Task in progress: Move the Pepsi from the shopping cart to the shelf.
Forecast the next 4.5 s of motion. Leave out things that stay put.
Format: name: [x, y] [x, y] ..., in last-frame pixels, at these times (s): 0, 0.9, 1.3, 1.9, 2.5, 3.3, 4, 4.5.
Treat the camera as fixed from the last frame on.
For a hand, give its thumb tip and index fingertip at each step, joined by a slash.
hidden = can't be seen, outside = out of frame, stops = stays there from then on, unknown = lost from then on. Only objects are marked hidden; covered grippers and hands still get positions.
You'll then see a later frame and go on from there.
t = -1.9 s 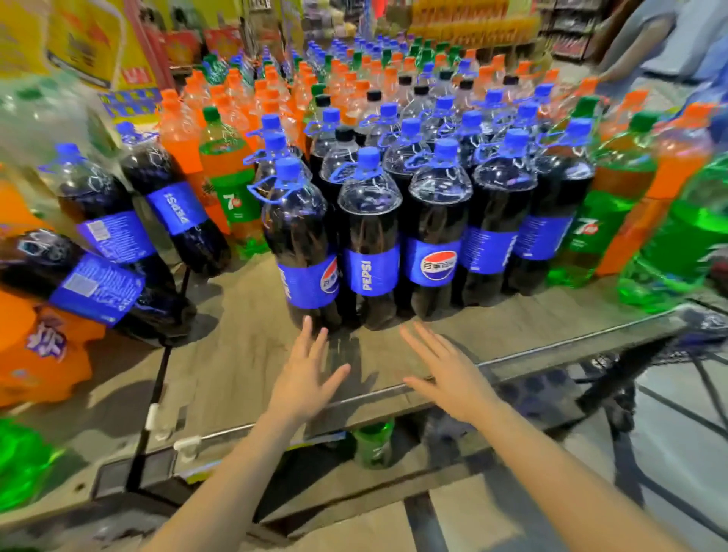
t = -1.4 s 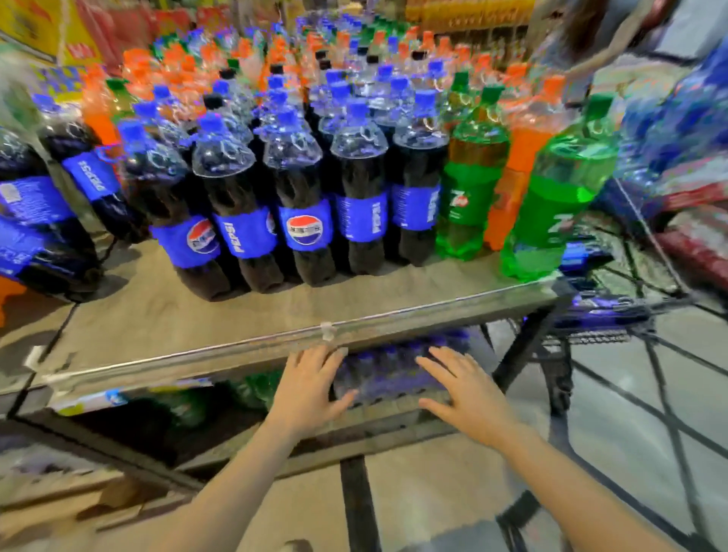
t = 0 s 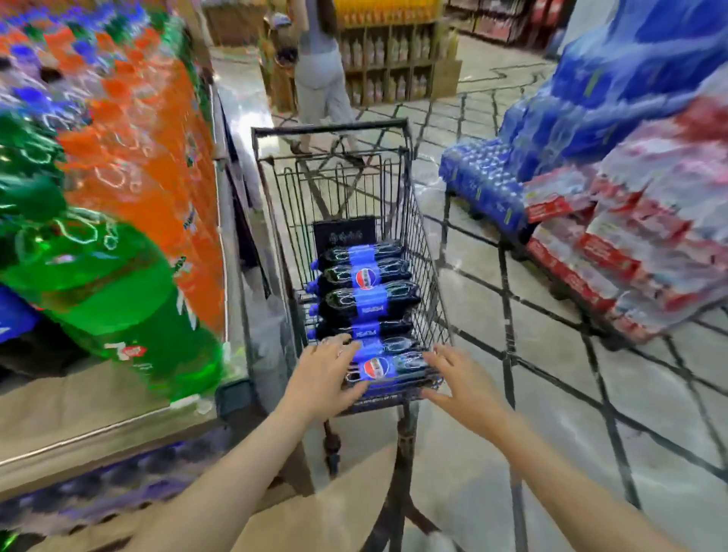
large Pepsi bottle with blue label: [370, 302] [370, 302] [367, 301] [366, 310] [374, 283] [419, 372] outside outside
left hand: [367, 384]/[357, 349] [357, 288]/[338, 274] [343, 320]/[329, 292] [351, 323]/[330, 305] [349, 309]/[331, 267] [389, 419]/[354, 345] outside outside
right hand: [419, 389]/[426, 355] [397, 283]/[395, 260] [386, 305]/[379, 281] [387, 316]/[367, 289] [391, 305]/[381, 269] [441, 405]/[417, 343] outside outside

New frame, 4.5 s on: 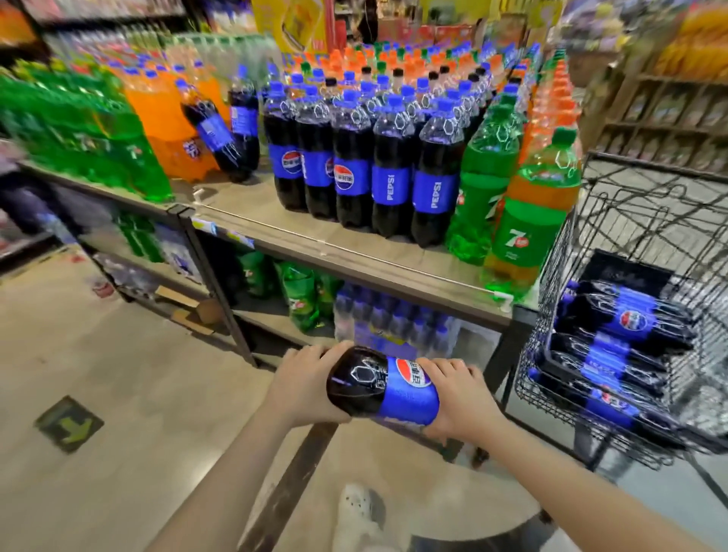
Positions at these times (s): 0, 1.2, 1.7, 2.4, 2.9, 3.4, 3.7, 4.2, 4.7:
large Pepsi bottle with blue label: [404, 389] [369, 207] [378, 175] [434, 190] [445, 205] [472, 208] [472, 208] stops
left hand: [353, 419]/[354, 344] [337, 208]/[350, 170] [364, 184]/[366, 116] [458, 188]/[443, 119] [450, 247]/[417, 189] [476, 254]/[440, 195] [474, 256]/[443, 196] [462, 307]/[467, 270] [499, 400]/[515, 361]
right hand: [415, 428]/[417, 364] [374, 245]/[398, 204] [371, 211]/[408, 175] [505, 211]/[550, 167] [508, 221]/[588, 178] [509, 223]/[590, 180] [508, 223]/[588, 180] [501, 304]/[531, 282] [598, 431]/[625, 397]

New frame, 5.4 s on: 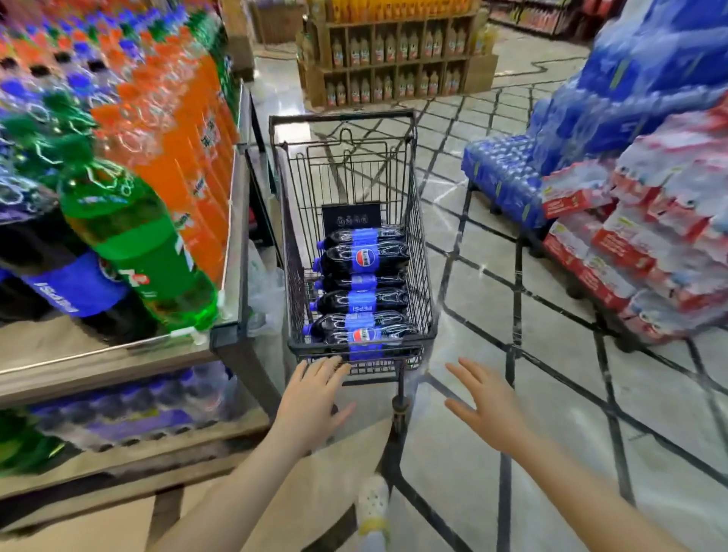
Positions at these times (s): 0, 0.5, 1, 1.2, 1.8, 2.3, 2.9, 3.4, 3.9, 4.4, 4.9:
large Pepsi bottle with blue label: [363, 257] [363, 257] [363, 257] [363, 257] [364, 254] [365, 268] [353, 251] [360, 252] [386, 322] [352, 443] outside
left hand: [353, 408]/[345, 374] [350, 311]/[344, 291] [337, 269]/[334, 247] [343, 255]/[335, 236] [351, 266]/[331, 255] [361, 284]/[334, 270] [346, 265]/[318, 249] [340, 271]/[323, 232] [360, 348]/[340, 298] [325, 496]/[285, 421] outside/[64, 540]
right hand: [448, 404]/[449, 370] [422, 308]/[426, 280] [392, 244]/[395, 223] [383, 233]/[380, 217] [375, 258]/[366, 242] [387, 271]/[362, 256] [376, 265]/[357, 246] [379, 276]/[372, 244] [407, 355]/[393, 302] [384, 473]/[349, 398] outside/[175, 500]

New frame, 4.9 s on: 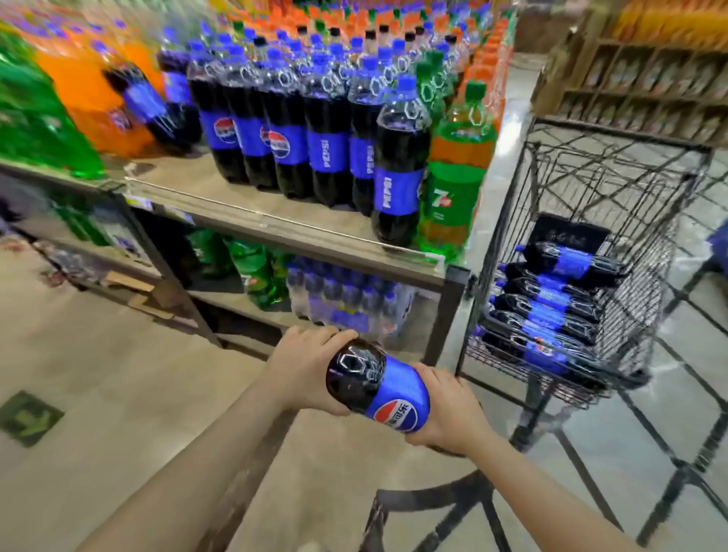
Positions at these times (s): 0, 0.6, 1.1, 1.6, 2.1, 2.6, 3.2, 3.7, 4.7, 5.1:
large Pepsi bottle with blue label: [392, 392] [286, 278] [280, 173] [289, 171] [295, 137] [332, 147] [343, 150] [339, 149] [351, 165] [351, 165]
left hand: [352, 412]/[355, 343] [248, 300]/[249, 240] [250, 185]/[249, 134] [254, 179]/[268, 135] [292, 110]/[281, 83] [366, 98]/[360, 70] [365, 162]/[340, 107] [361, 171]/[331, 112] [470, 358]/[478, 326] [557, 327]/[552, 305]
right hand: [406, 438]/[408, 365] [297, 312]/[311, 256] [293, 211]/[306, 162] [294, 206]/[317, 162] [291, 176]/[330, 146] [383, 131]/[406, 71] [377, 151]/[402, 97] [382, 167]/[410, 121] [580, 417]/[591, 389] [646, 382]/[671, 351]

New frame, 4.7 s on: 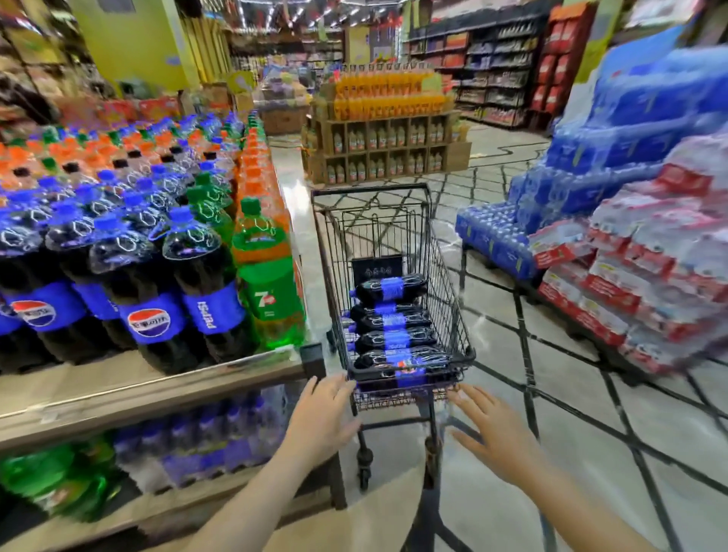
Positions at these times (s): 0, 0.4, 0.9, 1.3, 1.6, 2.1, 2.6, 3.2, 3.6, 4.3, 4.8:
large Pepsi bottle with blue label: [390, 289] [390, 289] [390, 289] [390, 289] [390, 289] [390, 289] [390, 289] [388, 289] [388, 295] [395, 271] [429, 239]
left hand: [357, 428]/[350, 394] [404, 360]/[392, 341] [418, 312]/[409, 295] [450, 291]/[433, 287] [467, 277]/[449, 276] [436, 266]/[421, 272] [391, 268]/[376, 266] [387, 302]/[367, 291] [390, 307]/[365, 296] [403, 286]/[372, 273] [426, 255]/[402, 236]
right hand: [452, 427]/[448, 395] [472, 366]/[473, 335] [480, 311]/[479, 291] [500, 278]/[494, 259] [510, 265]/[501, 250] [467, 250]/[457, 239] [410, 254]/[398, 245] [403, 292]/[385, 283] [407, 296]/[382, 289] [414, 277]/[384, 267] [447, 251]/[416, 233]

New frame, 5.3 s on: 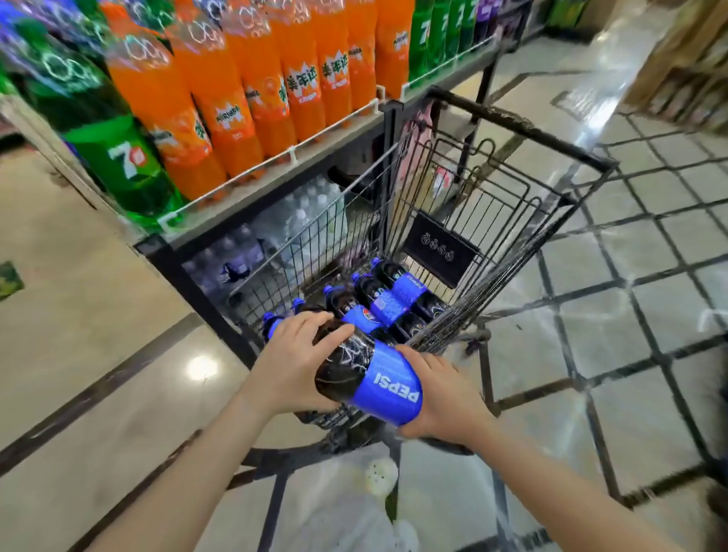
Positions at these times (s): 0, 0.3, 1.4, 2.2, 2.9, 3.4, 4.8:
large Pepsi bottle with blue label: [381, 381] [328, 418] [55, 348] outside outside [7, 72] [55, 112]
left hand: [340, 399]/[345, 329] [286, 444]/[297, 365] [15, 371]/[39, 316] outside outside outside [52, 108]/[52, 95]
right hand: [397, 429]/[398, 344] [346, 468]/[350, 375] [63, 385]/[89, 323] outside outside [17, 112]/[40, 64] [36, 122]/[62, 87]

